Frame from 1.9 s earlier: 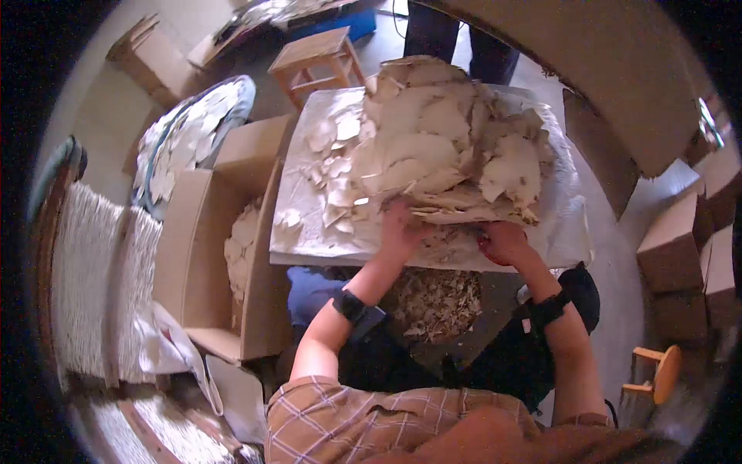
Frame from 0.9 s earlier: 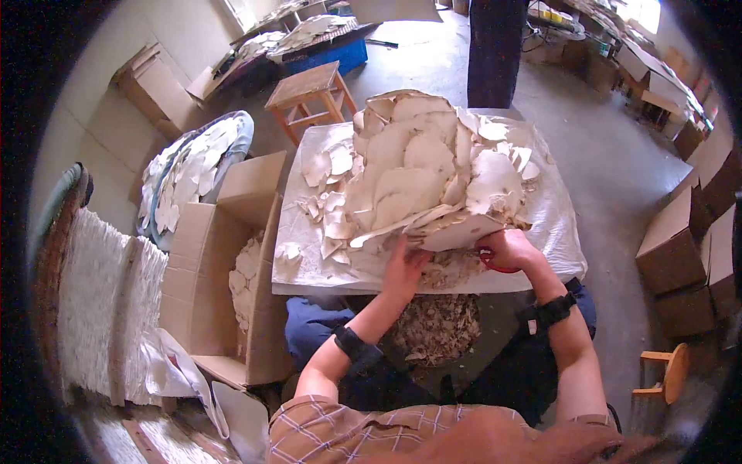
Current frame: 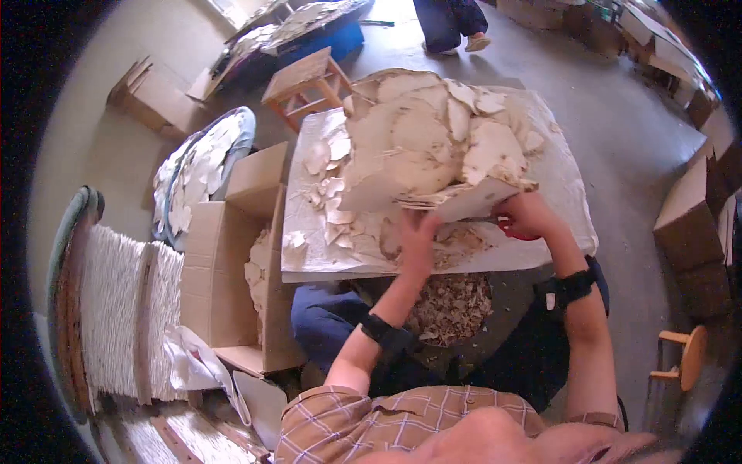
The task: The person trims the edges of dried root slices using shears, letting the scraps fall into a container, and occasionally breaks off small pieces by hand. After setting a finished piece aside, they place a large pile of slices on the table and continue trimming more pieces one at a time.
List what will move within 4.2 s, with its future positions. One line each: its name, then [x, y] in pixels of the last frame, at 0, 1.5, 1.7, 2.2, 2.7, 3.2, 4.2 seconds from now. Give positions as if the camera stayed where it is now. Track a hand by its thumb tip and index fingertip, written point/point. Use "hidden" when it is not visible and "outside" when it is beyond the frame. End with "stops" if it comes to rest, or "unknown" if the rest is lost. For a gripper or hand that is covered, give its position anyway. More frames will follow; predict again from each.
red-handled shears: [501, 220] [555, 227] stops
large root slice with a brown spot: [478, 200] [487, 214] [479, 214] [528, 168] [513, 170] [500, 169] [497, 169]
jagged root slice with dark blemishes: hidden hidden hidden hidden [429, 238] [426, 244] [397, 253]
left hand: [442, 225]/[423, 207] [459, 215]/[459, 214] [457, 217]/[458, 213] [434, 223]/[450, 218] [428, 238]/[432, 232] [424, 245]/[425, 239] [389, 262]/[399, 252]
right hand: [508, 225]/[505, 219] [540, 206]/[540, 178] [502, 219]/[497, 198] [540, 179]/[539, 166] [541, 165]/[538, 159] [531, 173]/[544, 160] [444, 214]/[433, 199]

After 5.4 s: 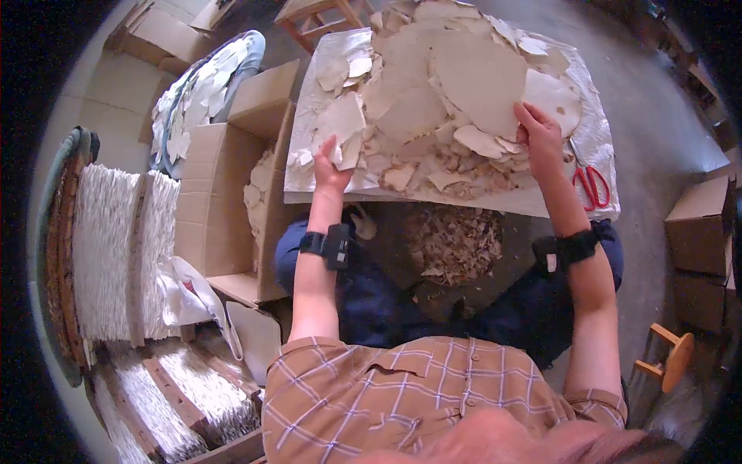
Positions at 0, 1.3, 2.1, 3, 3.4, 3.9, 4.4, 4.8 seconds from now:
red-handled shears: [586, 177] [586, 177] [598, 183] [532, 158] [536, 155] [550, 156] [537, 160] [483, 172]
smooth oval root slice: [478, 81] [471, 179] [422, 124] [388, 132] [225, 165] hidden hidden hidden
jagged root slice with dark blemishes: [341, 123] [356, 133] [356, 133] [356, 133] [356, 133] [359, 130] [340, 123] [401, 145]
left hand: [333, 137]/[342, 128] [451, 169]/[458, 163] [409, 128]/[415, 116] [380, 155]/[391, 145] [230, 165]/[235, 167] [356, 141]/[331, 121] [325, 119]/[319, 119] [393, 151]/[388, 144]
right hand: [517, 105]/[511, 103] [541, 156]/[533, 155] [589, 171]/[594, 160] [518, 159]/[529, 146] [524, 156]/[531, 143] [536, 158]/[546, 143] [526, 160]/[538, 142] [486, 184]/[494, 159]

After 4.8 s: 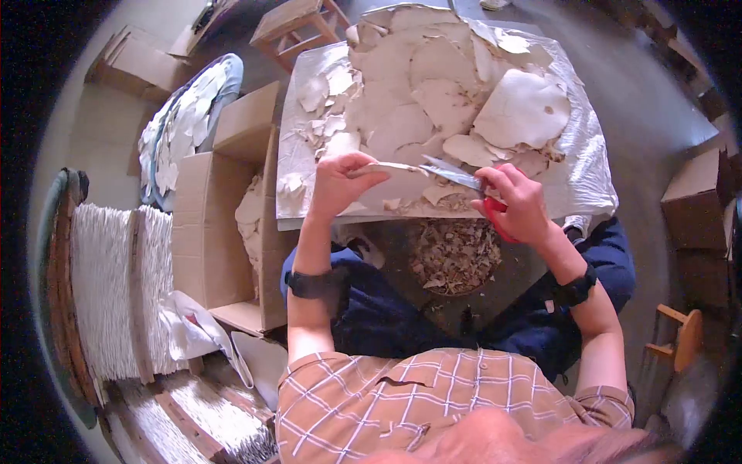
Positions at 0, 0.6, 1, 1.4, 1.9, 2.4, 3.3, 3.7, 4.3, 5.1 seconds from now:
red-handled shears: [478, 189] [484, 191] [485, 197] [489, 196] [504, 176] [496, 173] [524, 156] [524, 160] [511, 190] [504, 198]
jagged root slice with dark blemishes: [391, 168] [399, 174] [399, 177] [401, 177] [414, 188] [449, 206] [459, 150] [422, 151] [414, 179] [407, 180]
left hand: [383, 175]/[377, 167] [397, 180]/[391, 172] [398, 185]/[392, 177] [402, 183]/[395, 176] [411, 179]/[408, 172] [446, 198]/[441, 189] [440, 152]/[441, 138] [395, 133]/[394, 124] [407, 165]/[409, 153] [401, 166]/[404, 151]
right hand: [481, 200]/[488, 174] [487, 208]/[493, 180] [488, 212]/[493, 187] [494, 207]/[497, 187] [487, 197]/[490, 175] [483, 205]/[471, 183] [495, 165]/[504, 147] [504, 171]/[508, 152] [506, 206]/[509, 183] [499, 219]/[499, 194]

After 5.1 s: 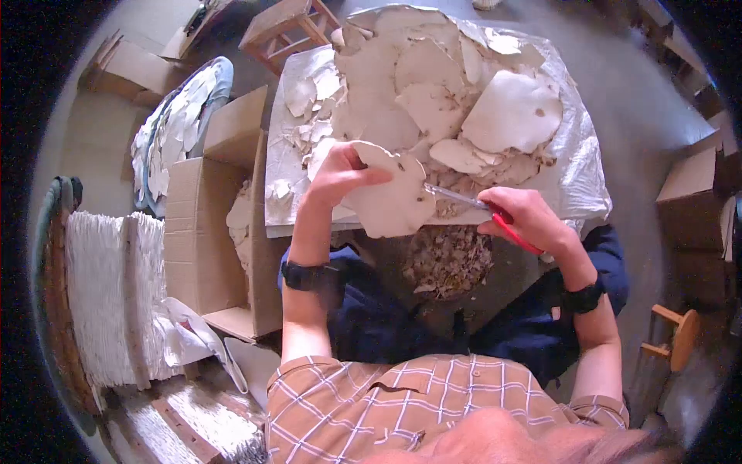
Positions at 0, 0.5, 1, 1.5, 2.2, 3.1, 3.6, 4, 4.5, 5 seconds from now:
red-handled shears: [489, 210] [521, 207] [497, 172] [509, 157] [475, 198] [475, 200] [491, 179] [516, 152] [506, 154] [537, 156]
jagged root slice with dark blemishes: [390, 190] [387, 188] [437, 191] [425, 131] [378, 122] [384, 123] [368, 110] [440, 133] [441, 145] [443, 172]
left hand: [383, 176]/[387, 160] [387, 179]/[391, 165] [430, 168]/[437, 149] [405, 136]/[405, 121] [361, 128]/[358, 111] [362, 120]/[361, 110] [348, 116]/[356, 107] [415, 137]/[413, 124] [415, 145]/[434, 137] [425, 199]/[437, 196]
right hand: [485, 229]/[485, 203] [501, 209]/[502, 183] [476, 185]/[473, 165] [494, 149]/[488, 146] [462, 207]/[468, 198] [462, 212]/[471, 201] [484, 180]/[492, 166] [483, 162]/[494, 139] [481, 168]/[476, 139] [517, 162]/[520, 148]

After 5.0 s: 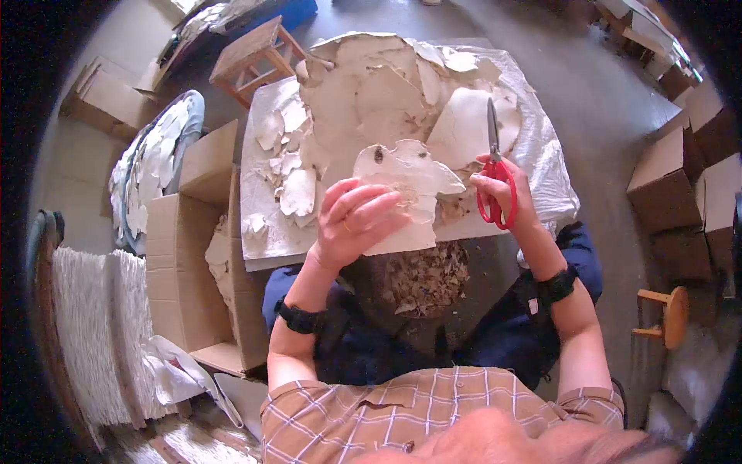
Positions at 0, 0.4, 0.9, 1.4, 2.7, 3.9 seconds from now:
red-handled shears: [495, 168] [487, 170] [479, 184] [452, 190] [531, 190] [531, 190]
jagged root slice with dark blemishes: [405, 195] [434, 215] [425, 219] [425, 246] [430, 239] [423, 251]
left hand: [390, 222]/[401, 218] [414, 236]/[433, 240] [411, 194]/[414, 189] [427, 214]/[425, 217] [431, 205]/[429, 205] [431, 213]/[427, 212]
right hand: [477, 176]/[480, 162] [471, 194]/[464, 169] [458, 211]/[458, 183] [442, 218]/[437, 197] [439, 211]/[442, 215] [434, 221]/[432, 223]

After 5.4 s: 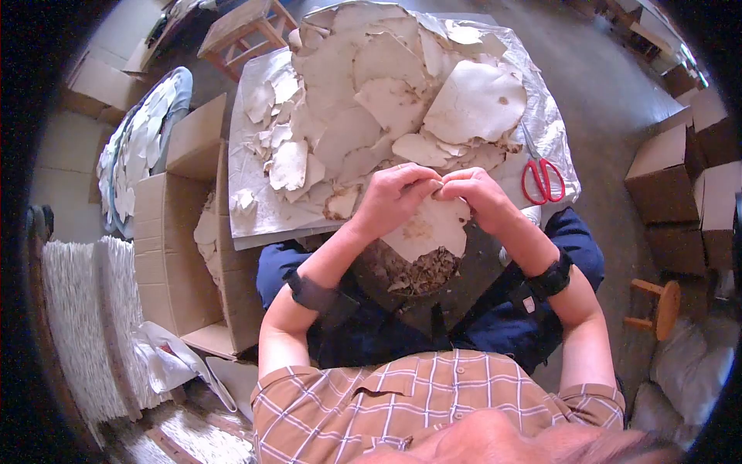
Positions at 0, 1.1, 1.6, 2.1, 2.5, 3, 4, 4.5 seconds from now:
jagged root slice with dark blemishes: [427, 224] [423, 227] [424, 232] [425, 240] [419, 228] [419, 194] [427, 204] [424, 202]
left hand: [433, 185]/[435, 179] [431, 186]/[434, 180] [430, 188]/[433, 181] [431, 194]/[437, 188] [426, 189]/[429, 182] [405, 171]/[396, 161] [413, 184]/[408, 169] [401, 175]/[402, 159]
right hand: [444, 194]/[435, 196] [437, 198]/[430, 196] [440, 199]/[430, 196] [439, 202]/[429, 202] [434, 202]/[431, 205] [449, 172]/[442, 173] [460, 186]/[449, 185] [446, 179]/[428, 175]

